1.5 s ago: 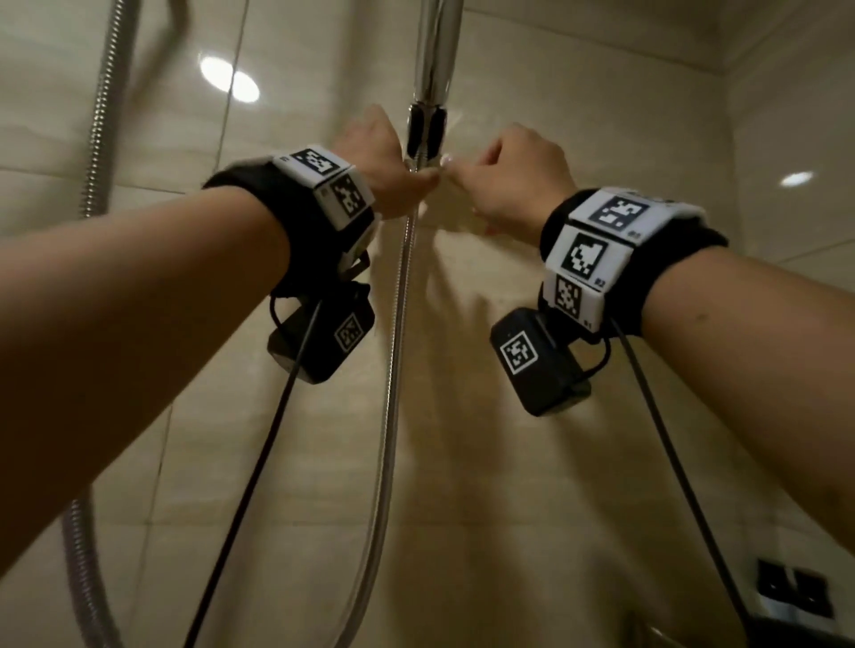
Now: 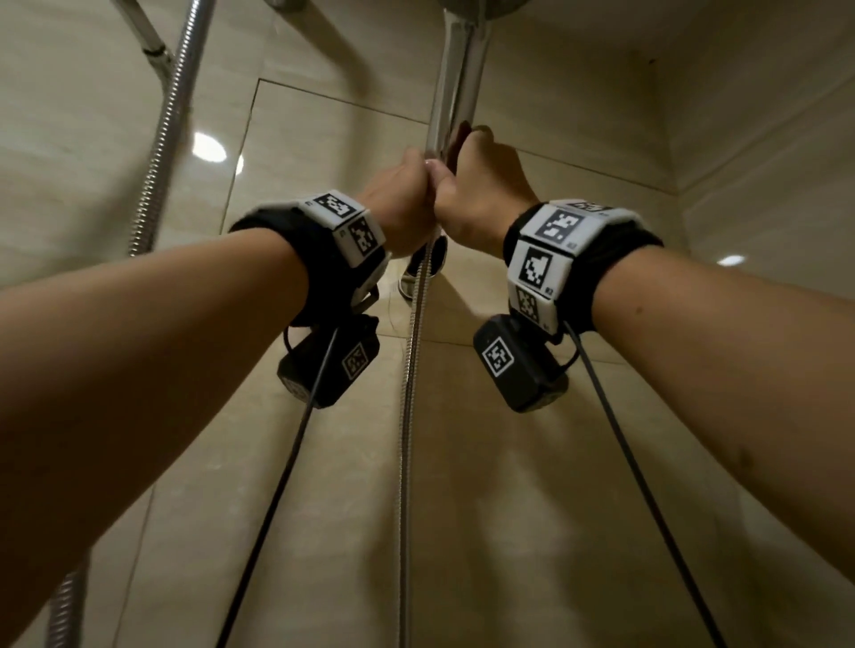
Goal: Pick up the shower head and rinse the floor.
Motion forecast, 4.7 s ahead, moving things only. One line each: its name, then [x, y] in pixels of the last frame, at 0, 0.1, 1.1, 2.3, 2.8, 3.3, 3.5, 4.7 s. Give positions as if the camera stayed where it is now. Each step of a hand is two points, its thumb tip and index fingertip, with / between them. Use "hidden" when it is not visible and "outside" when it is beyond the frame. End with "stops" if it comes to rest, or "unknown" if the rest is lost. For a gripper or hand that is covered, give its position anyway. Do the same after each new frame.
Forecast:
chrome handheld shower head: [464, 47] [454, 30] outside hidden hidden hidden hidden hidden
left hand: [434, 194]/[426, 170] [435, 186]/[425, 161] outside unknown
right hand: [426, 153]/[455, 151] [418, 145]/[445, 151] outside unknown

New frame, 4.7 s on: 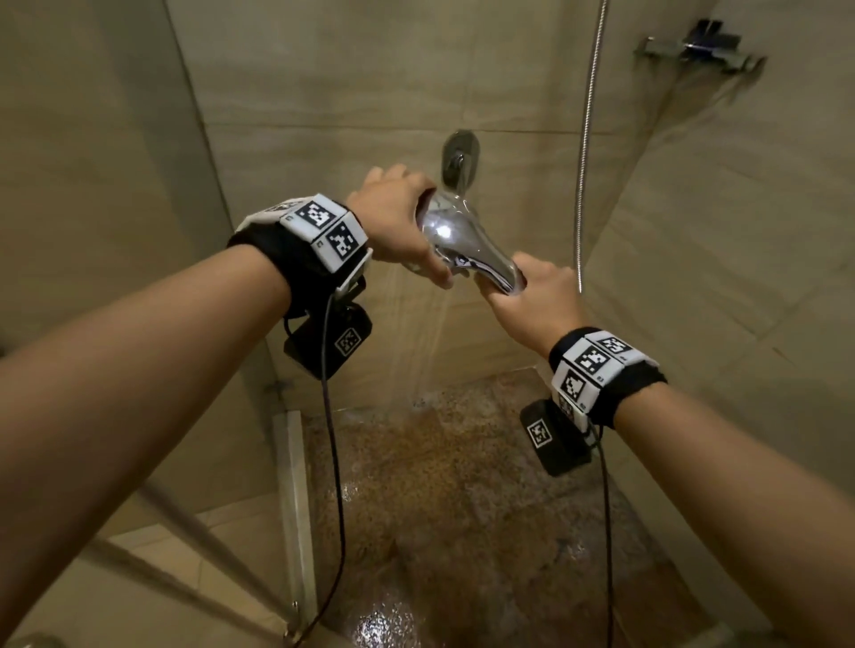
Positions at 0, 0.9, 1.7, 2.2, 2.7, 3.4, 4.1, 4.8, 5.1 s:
chrome handheld shower head: [462, 239] [443, 323] [418, 320] [395, 308] [455, 330] [536, 335] [620, 338] [650, 335] [646, 339]
left hand: [456, 279]/[433, 196] [460, 380]/[408, 267] [440, 391]/[380, 253] [413, 380]/[366, 243] [467, 402]/[425, 258] [533, 409]/[502, 254] [584, 401]/[579, 253] [609, 396]/[609, 243] [607, 400]/[605, 251]
right hand: [481, 278]/[508, 294] [479, 368]/[499, 384] [454, 366]/[480, 386] [427, 361]/[448, 375] [488, 385]/[524, 409] [557, 400]/[614, 424] [647, 392]/[715, 438] [672, 393]/[738, 443] [672, 394]/[735, 440]

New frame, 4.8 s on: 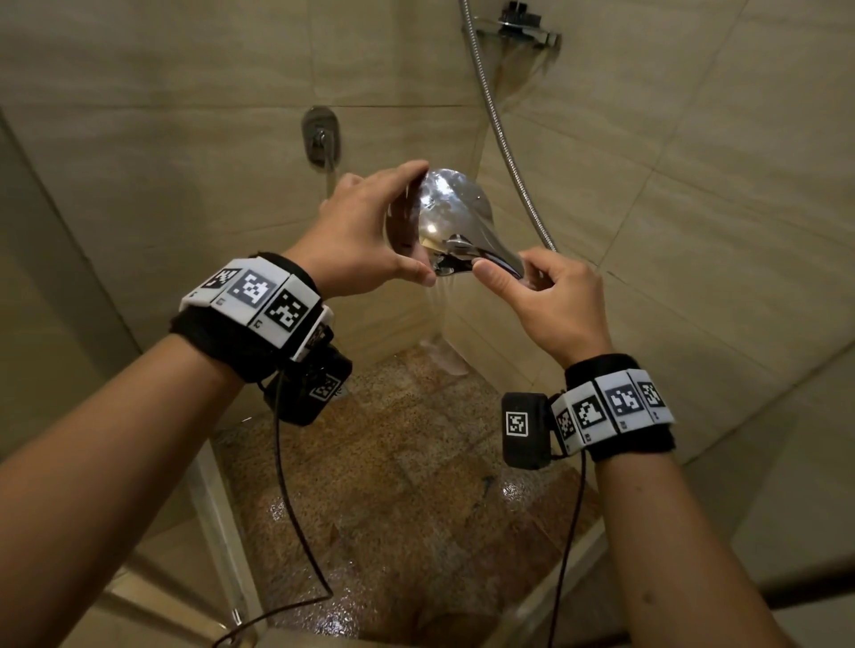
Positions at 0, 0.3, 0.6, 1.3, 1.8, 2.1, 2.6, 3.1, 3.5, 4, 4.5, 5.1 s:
chrome handheld shower head: [460, 227] [459, 233] [464, 235] [472, 246] [464, 239] [464, 241] [464, 252] [472, 251] [468, 253] [467, 252] [468, 270] [450, 272]
left hand: [440, 281]/[420, 161] [440, 286]/[421, 170] [449, 284]/[434, 169] [450, 295]/[435, 186] [443, 292]/[431, 179] [443, 292]/[430, 181] [446, 302]/[431, 198] [456, 300]/[440, 193] [452, 303]/[437, 196] [450, 299]/[437, 193] [449, 314]/[437, 220] [438, 316]/[422, 225]
right hand: [480, 266]/[534, 298] [481, 268]/[535, 298] [490, 269]/[540, 303] [489, 279]/[546, 310] [481, 278]/[536, 309] [481, 280]/[536, 312] [484, 283]/[544, 315] [493, 285]/[542, 318] [488, 287]/[540, 318] [487, 286]/[540, 320] [482, 295]/[543, 325] [469, 297]/[531, 329]

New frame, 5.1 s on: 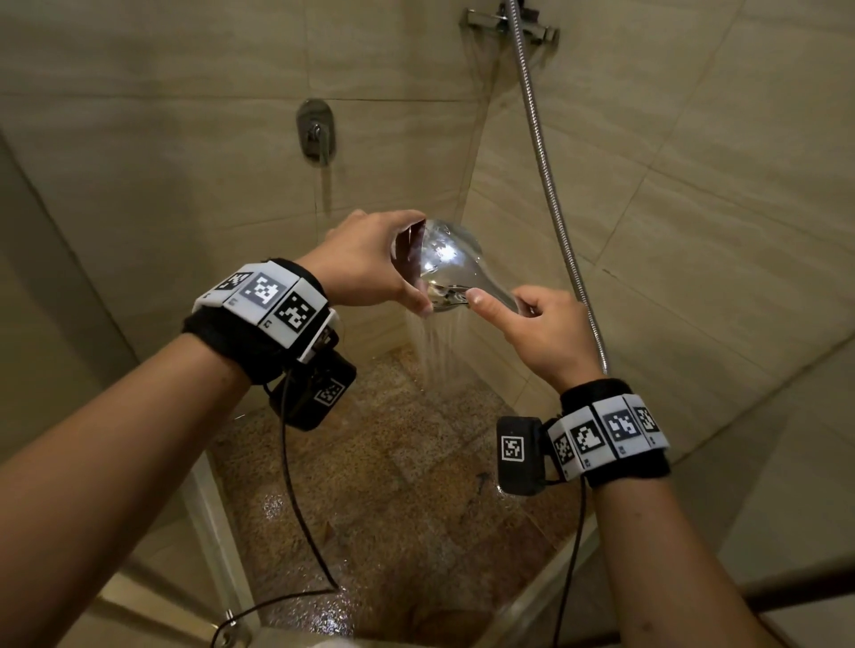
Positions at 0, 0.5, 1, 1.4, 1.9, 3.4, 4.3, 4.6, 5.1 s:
chrome handheld shower head: [453, 270] [446, 264] [456, 275] [448, 277] [434, 266] [468, 257] [478, 274] [499, 283] [515, 273]
left hand: [441, 315]/[424, 221] [431, 309]/[421, 211] [438, 324]/[426, 229] [435, 325]/[422, 228] [417, 318]/[406, 208] [450, 314]/[443, 201] [464, 320]/[453, 222] [486, 327]/[471, 229] [501, 319]/[492, 220]
right hand: [473, 296]/[535, 328] [470, 291]/[517, 332] [470, 300]/[528, 335] [467, 307]/[521, 338] [454, 306]/[498, 340] [489, 300]/[534, 334] [498, 311]/[548, 343] [515, 314]/[569, 346] [538, 311]/[576, 346]

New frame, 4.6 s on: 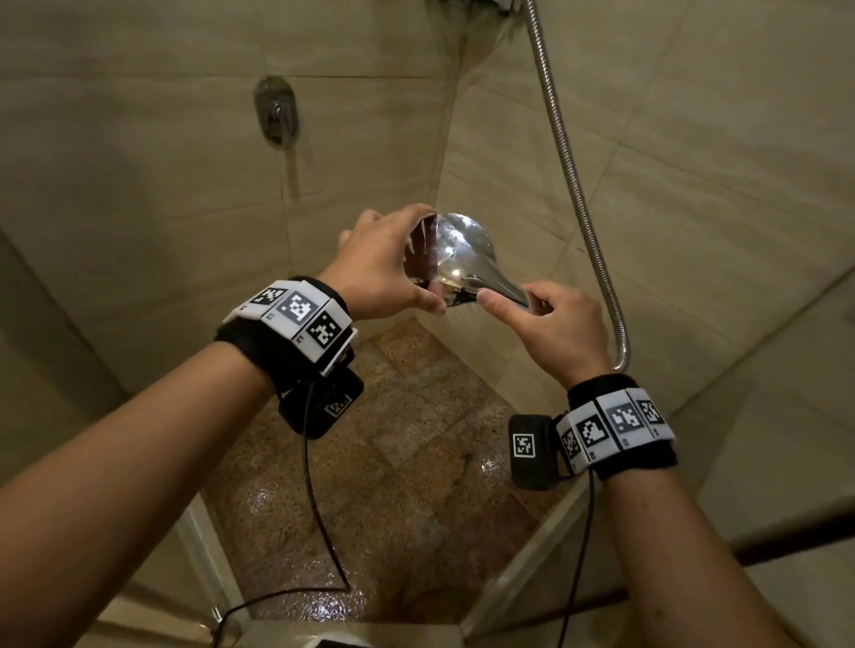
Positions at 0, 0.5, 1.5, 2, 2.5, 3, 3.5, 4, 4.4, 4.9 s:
chrome handheld shower head: [466, 263] [482, 252] [465, 284] [512, 289] [522, 307] [528, 288] [547, 281] [542, 295] [535, 308] [528, 317]
left hand: [454, 309]/[436, 209] [469, 301]/[456, 198] [455, 332]/[434, 243] [500, 336]/[484, 257] [514, 349]/[493, 308] [531, 327]/[495, 292] [550, 321]/[515, 287] [547, 335]/[513, 300] [540, 347]/[509, 311] [538, 354]/[500, 323]
right hand: [483, 295]/[539, 325] [505, 291]/[546, 325] [484, 314]/[539, 340] [531, 312]/[593, 340] [537, 319]/[589, 348] [551, 295]/[583, 329] [568, 288]/[600, 317] [560, 301]/[598, 327] [553, 314]/[591, 338] [545, 318]/[585, 345]

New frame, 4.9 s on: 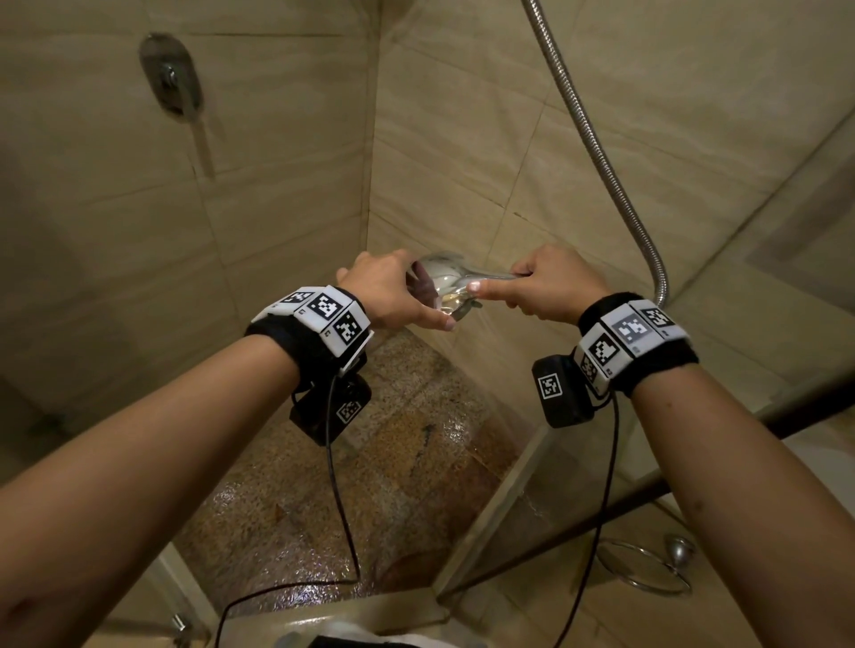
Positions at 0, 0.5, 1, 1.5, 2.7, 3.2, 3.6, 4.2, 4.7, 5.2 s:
chrome handheld shower head: [452, 283] [427, 305] [386, 311] [367, 320] [408, 302] [439, 309] [446, 301] [383, 306] [351, 307] [337, 298]
left hand: [463, 321]/[427, 292] [440, 339]/[402, 312] [393, 349]/[358, 317] [378, 359]/[340, 327] [415, 341]/[381, 297] [448, 348]/[411, 294] [456, 347]/[417, 293] [394, 345]/[355, 318] [365, 352]/[325, 316] [353, 344]/[311, 307]
right hand: [467, 283]/[510, 307] [447, 302]/[487, 321] [406, 304]/[447, 328] [388, 311]/[430, 336] [428, 297]/[466, 320] [454, 306]/[498, 323] [462, 307]/[503, 319] [400, 304]/[445, 321] [373, 308]/[417, 329] [360, 302]/[401, 324]

